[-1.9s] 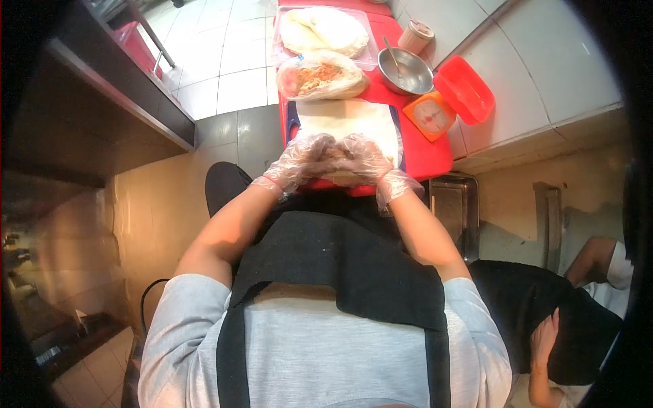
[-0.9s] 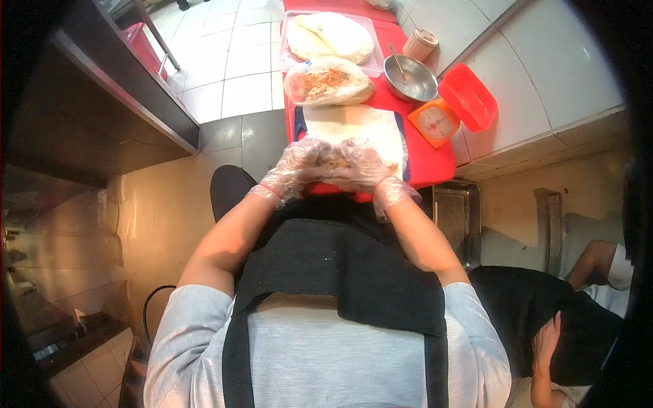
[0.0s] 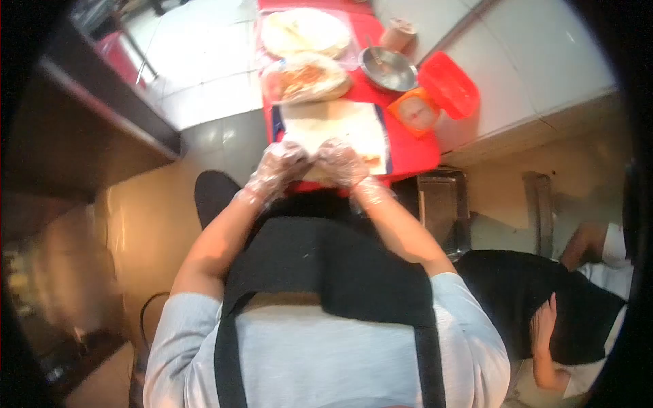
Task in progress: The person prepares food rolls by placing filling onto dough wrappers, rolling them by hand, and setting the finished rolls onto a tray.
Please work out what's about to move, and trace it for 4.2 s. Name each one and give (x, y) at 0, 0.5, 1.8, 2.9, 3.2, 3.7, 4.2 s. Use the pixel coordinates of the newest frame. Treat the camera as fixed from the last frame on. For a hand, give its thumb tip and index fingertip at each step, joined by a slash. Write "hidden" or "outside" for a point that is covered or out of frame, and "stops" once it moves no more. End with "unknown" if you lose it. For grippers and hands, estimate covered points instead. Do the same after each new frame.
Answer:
strip of orange filling: (324, 162) (347, 161) (335, 159) (348, 159) (358, 158) (346, 158) (340, 158)
left hand: (305, 162)/(302, 160) (309, 167)/(309, 159) (322, 167)/(322, 147) (353, 164)/(346, 164) (365, 172)/(359, 156) (324, 159)/(320, 151) (310, 166)/(307, 151)
right hand: (319, 163)/(316, 159) (313, 172)/(318, 161) (351, 164)/(352, 151) (356, 162)/(359, 157) (365, 165)/(363, 154) (374, 164)/(372, 153) (379, 161)/(379, 154)

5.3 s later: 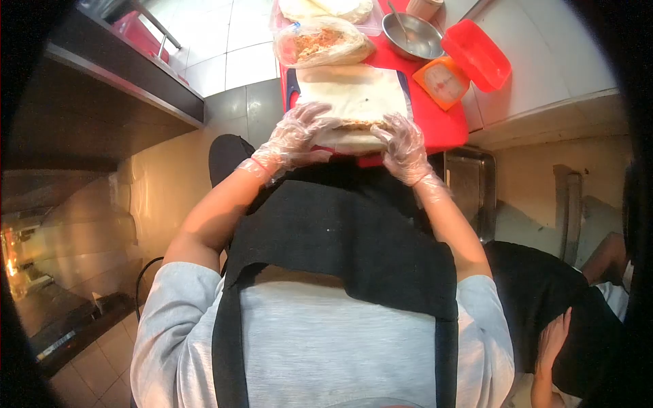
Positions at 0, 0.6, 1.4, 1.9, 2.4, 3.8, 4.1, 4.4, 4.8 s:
white dough wrapper (spring roll): (352, 106) (352, 106) (352, 104) (355, 98) (353, 100) (360, 100) (360, 104) (359, 103) (365, 102)
left hand: (327, 156)/(339, 122) (335, 151)/(347, 133) (337, 130)/(338, 126) (326, 94)/(322, 88) (358, 127)/(348, 119) (318, 95)/(334, 86) (321, 91)/(331, 84) (325, 89)/(331, 85) (331, 89)/(333, 86)
right hand: (384, 147)/(377, 130) (376, 154)/(383, 127) (378, 126)/(375, 119) (377, 92)/(384, 86) (358, 123)/(362, 115) (308, 128)/(315, 123) (309, 127)/(313, 126) (309, 135)/(307, 126) (335, 122)/(337, 124)

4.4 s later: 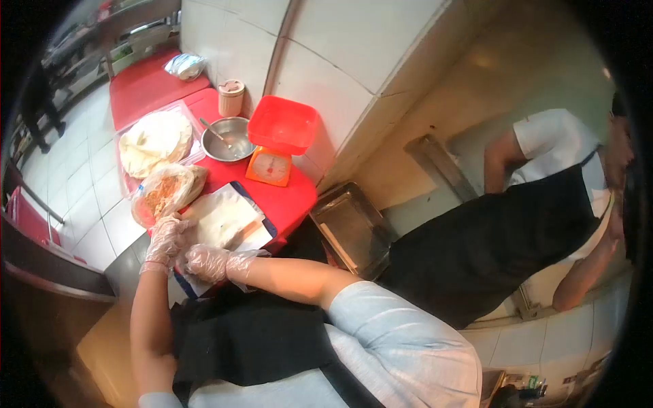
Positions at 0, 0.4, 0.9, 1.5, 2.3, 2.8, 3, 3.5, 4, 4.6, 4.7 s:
white dough wrapper (spring roll): (219, 224) (225, 220) (215, 228) (211, 233) (212, 232) (213, 233) (212, 232) (211, 233) (209, 234) (214, 230) (213, 229)
left hand: (187, 232)/(190, 226) (192, 228)/(192, 224) (194, 230)/(198, 220) (197, 224)/(196, 220) (192, 232)/(198, 217) (190, 230)/(199, 216) (197, 222)/(194, 219) (197, 230)/(200, 214) stops
right hand: (197, 278)/(192, 271) (209, 255)/(211, 256) (212, 259)/(197, 242) (228, 246)/(209, 225) (248, 231)/(231, 207) (253, 228)/(240, 204) (253, 228)/(237, 211) (233, 248)/(226, 236) (218, 260)/(213, 250) (205, 267)/(201, 261) (208, 265)/(204, 260)

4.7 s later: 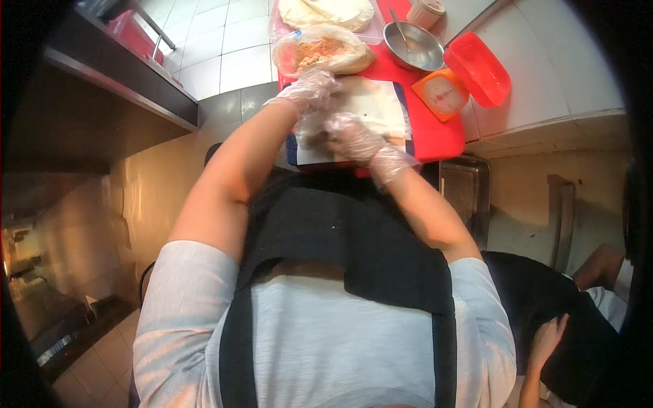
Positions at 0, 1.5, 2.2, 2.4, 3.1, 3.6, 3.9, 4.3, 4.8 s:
white dough wrapper (spring roll): (355, 112) (350, 115) (351, 133) (350, 135) (348, 131) (349, 122) (347, 121) (346, 120) (345, 112)
left hand: (329, 103)/(341, 91) (325, 140)/(323, 138) (318, 155)/(315, 152) (330, 159)/(331, 150) (343, 155)/(341, 148) (343, 142)/(344, 138) (351, 144)/(350, 138) (351, 133)/(348, 132) (352, 126)/(351, 123)
right hand: (329, 142)/(327, 135) (385, 139)/(382, 131) (381, 159)/(379, 150) (375, 158)/(375, 147) (355, 148)/(354, 146) (362, 146)/(355, 137) (363, 139)/(359, 134) (365, 129)/(362, 125) (366, 124)/(362, 118)

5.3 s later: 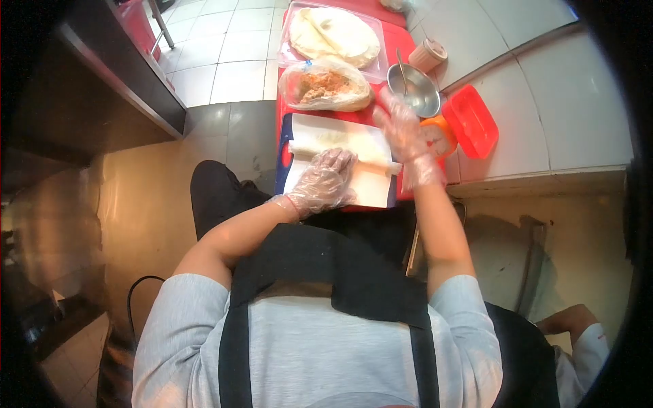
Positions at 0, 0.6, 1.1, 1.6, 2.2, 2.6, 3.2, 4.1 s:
right hand: (375, 113)/(381, 93) (408, 69)/(405, 64) (373, 171)/(360, 158) (376, 168)/(360, 150) (316, 133)/(314, 112) (394, 98)/(404, 77) (401, 61)/(408, 54) (371, 117)/(367, 136)

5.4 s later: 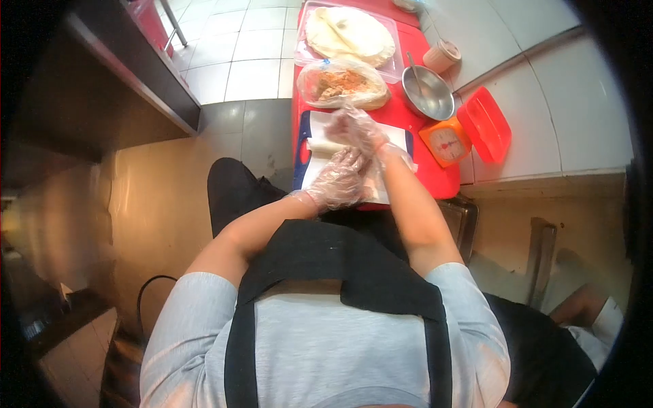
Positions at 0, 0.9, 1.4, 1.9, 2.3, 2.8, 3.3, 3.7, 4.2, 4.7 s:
white dough wrapper (spring roll): (356, 151) (358, 150) (355, 146) (363, 139) (371, 134) (371, 138) (360, 160) (361, 141) (392, 126) (404, 133)
left hand: (368, 194)/(367, 158) (368, 192)/(375, 159) (322, 144)/(329, 139) (348, 138)/(350, 124) (356, 123)/(358, 114) (343, 140)/(345, 131) (355, 199)/(360, 156) (336, 144)/(342, 116) (415, 137)/(409, 126) (438, 147)/(425, 134)
right hand: (348, 98)/(334, 118) (384, 102)/(366, 114) (381, 160)/(382, 155) (377, 151)/(379, 144) (384, 144)/(385, 137) (391, 148)/(394, 142) (353, 188)/(366, 157) (381, 155)/(387, 139) (439, 141)/(446, 118) (360, 179)/(363, 152)

